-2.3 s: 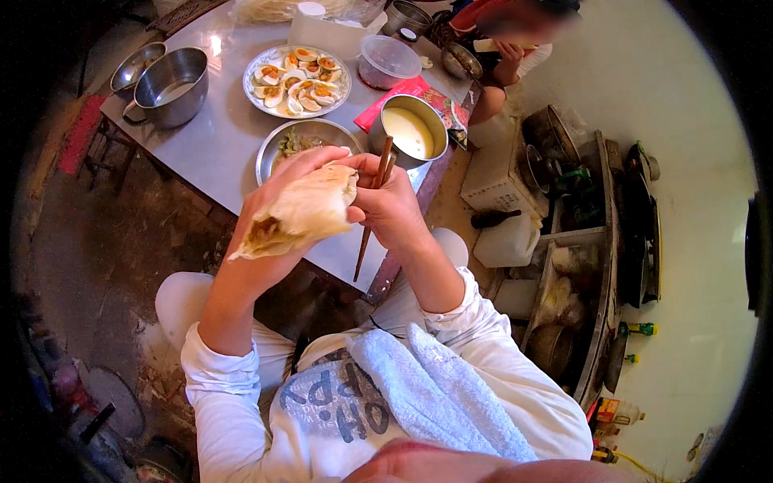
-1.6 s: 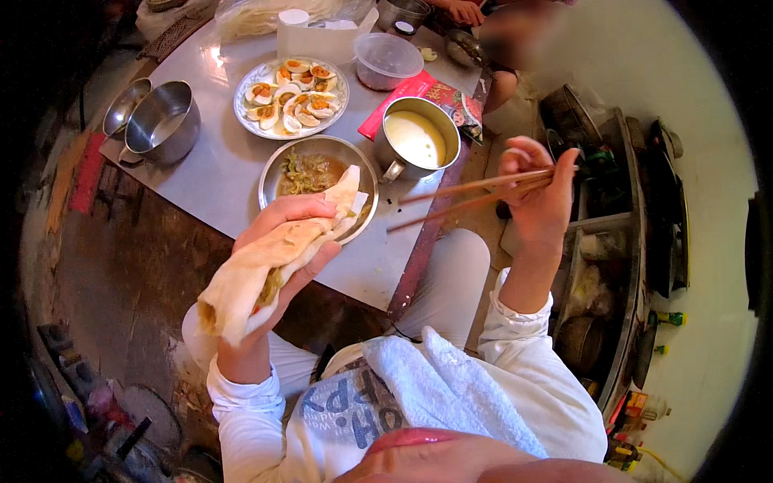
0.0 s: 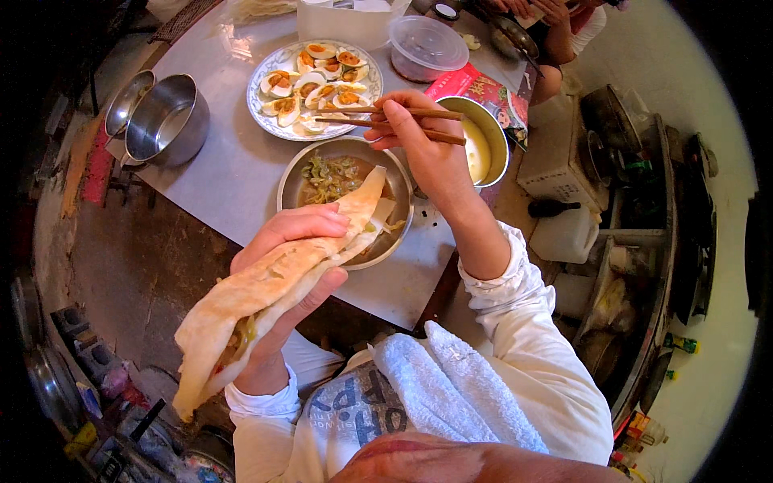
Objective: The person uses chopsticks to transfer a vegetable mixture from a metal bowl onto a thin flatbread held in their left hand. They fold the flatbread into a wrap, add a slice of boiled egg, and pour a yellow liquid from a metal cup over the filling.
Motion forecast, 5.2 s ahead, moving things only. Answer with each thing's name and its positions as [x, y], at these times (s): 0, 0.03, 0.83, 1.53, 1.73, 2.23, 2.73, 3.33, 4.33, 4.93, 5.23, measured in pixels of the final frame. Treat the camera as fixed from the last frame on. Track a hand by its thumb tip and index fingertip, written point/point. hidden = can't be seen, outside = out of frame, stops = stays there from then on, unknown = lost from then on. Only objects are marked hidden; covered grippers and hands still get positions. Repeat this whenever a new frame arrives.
pair of wooden chopsticks: [393, 120] [393, 121] [373, 135] [387, 123] [385, 123] [373, 131] [384, 122] [395, 118] [428, 100] [512, 258] [398, 114]
right hand: [390, 104]/[375, 106] [389, 105]/[375, 107] [358, 131]/[360, 130] [380, 111]/[366, 112] [380, 111]/[367, 111] [367, 118]/[361, 122] [384, 103]/[371, 114] [397, 97]/[382, 106] [457, 77]/[436, 85] [548, 100]/[532, 125] [410, 95]/[395, 101]

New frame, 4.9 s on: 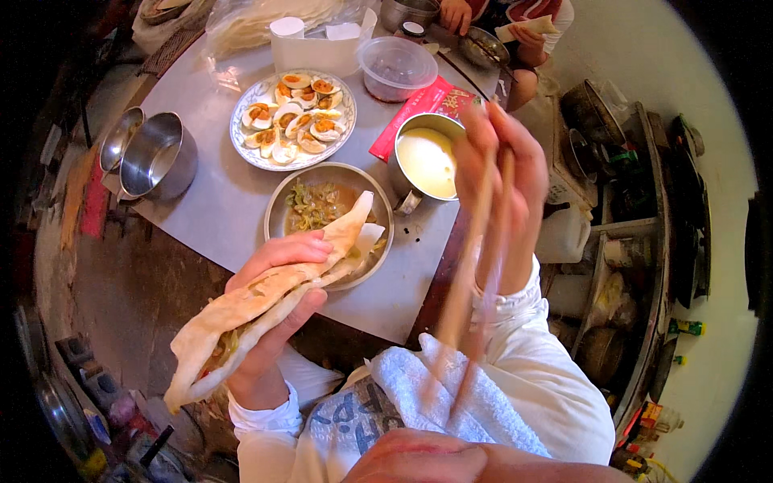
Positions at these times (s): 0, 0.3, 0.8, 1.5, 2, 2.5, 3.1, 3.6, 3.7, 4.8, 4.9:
pair of wooden chopsticks: [479, 266] [366, 140] [346, 149] [342, 158] [354, 145] [347, 144] [354, 142] [381, 116] [382, 119] [350, 141] [348, 143]
boiled egg slice in shell: [285, 152] [285, 152] [285, 152] [280, 154] [268, 152] stops
right hand: [501, 108]/[484, 135] [375, 120]/[363, 127] [350, 132]/[340, 140] [334, 154]/[332, 157] [355, 129]/[345, 139] [356, 124]/[340, 132] [362, 123]/[350, 133] [435, 93]/[400, 101] [468, 92]/[434, 97] [361, 122]/[349, 129] [357, 125]/[345, 131]

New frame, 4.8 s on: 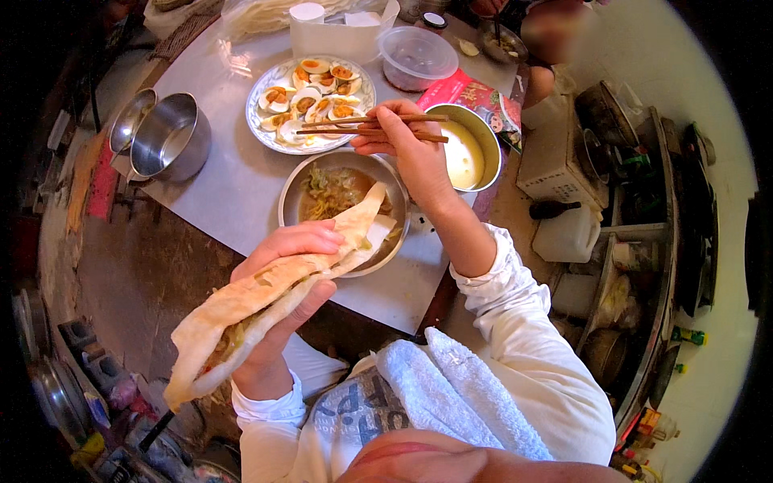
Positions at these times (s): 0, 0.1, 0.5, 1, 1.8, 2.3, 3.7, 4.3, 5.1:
pair of wooden chopsticks: [372, 127] [370, 128] [365, 133] [364, 138] [373, 133] [371, 138] [372, 137] [390, 122] [367, 137]
right hand: [385, 108]/[371, 114] [380, 111]/[367, 117] [374, 115]/[362, 122] [363, 123]/[355, 131] [379, 116]/[368, 124] [376, 125]/[364, 126] [376, 123]/[365, 127] [400, 108]/[383, 113] [365, 127]/[356, 129]

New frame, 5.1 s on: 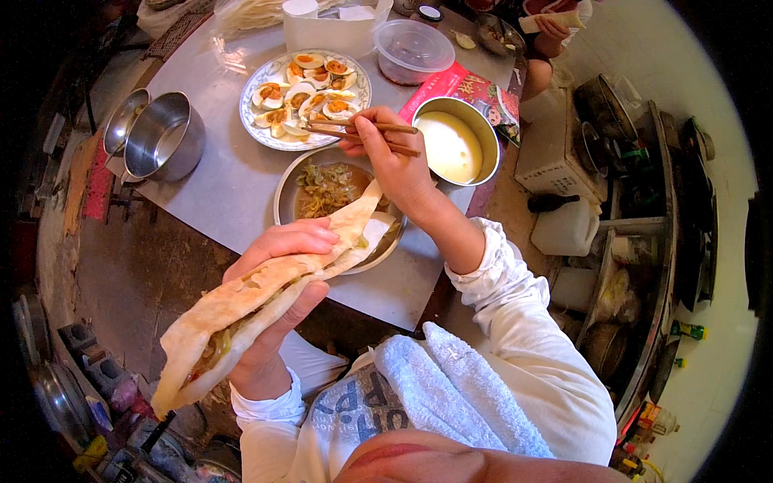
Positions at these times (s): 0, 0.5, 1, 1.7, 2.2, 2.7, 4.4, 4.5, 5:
pair of wooden chopsticks: [362, 132] [432, 119] [503, 282] [369, 127] [395, 107] [479, 121] hidden [411, 112] [411, 115]
right hand: [360, 121]/[351, 124] [501, 95]/[460, 91] [537, 118]/[517, 146] [369, 114]/[358, 118] [428, 87]/[403, 95] [490, 87]/[467, 103] unknown

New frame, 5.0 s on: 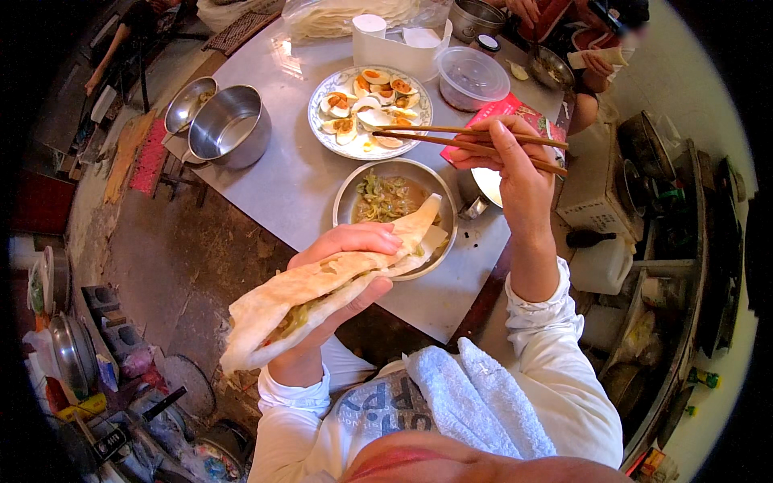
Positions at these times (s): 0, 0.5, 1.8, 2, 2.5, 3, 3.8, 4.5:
filled flatbread wrap: [324, 286] [315, 293] outside outside outside outside [296, 298] [382, 381]
pair of wooden chopsticks: [471, 139] [464, 143] hidden hidden hidden [642, 396] [463, 292] [480, 277]
left hand: [388, 290]/[391, 247] [382, 295]/[383, 255] outside outside outside outside/[209, 481] [385, 310]/[390, 277] [424, 435]/[419, 419]

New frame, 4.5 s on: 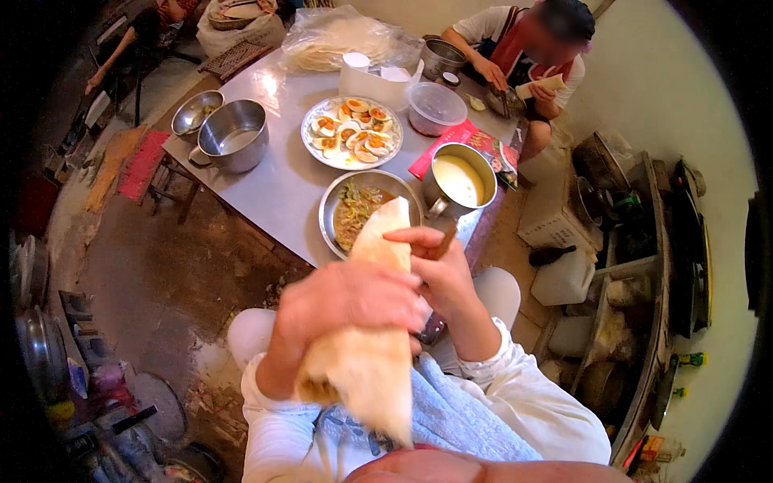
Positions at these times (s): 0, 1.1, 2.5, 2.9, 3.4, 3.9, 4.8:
filled flatbread wrap: [368, 326] [405, 310] [353, 269] [351, 226] [320, 229] [301, 221] [306, 208]
pair of wooden chopsticks: [444, 248] [458, 243] [418, 260] [415, 264] [421, 257] [459, 266] [538, 199]
left hand: [414, 347]/[409, 318] [443, 351]/[455, 333] [418, 251]/[410, 243] [418, 246]/[397, 167] [396, 236]/[392, 207] [364, 217]/[368, 201] [350, 207]/[353, 193]
right hand: [397, 259]/[388, 235] [413, 262]/[400, 239] [395, 235]/[386, 226] [395, 226]/[391, 225] [399, 222]/[396, 216] [449, 223]/[438, 205] [587, 192]/[544, 187]

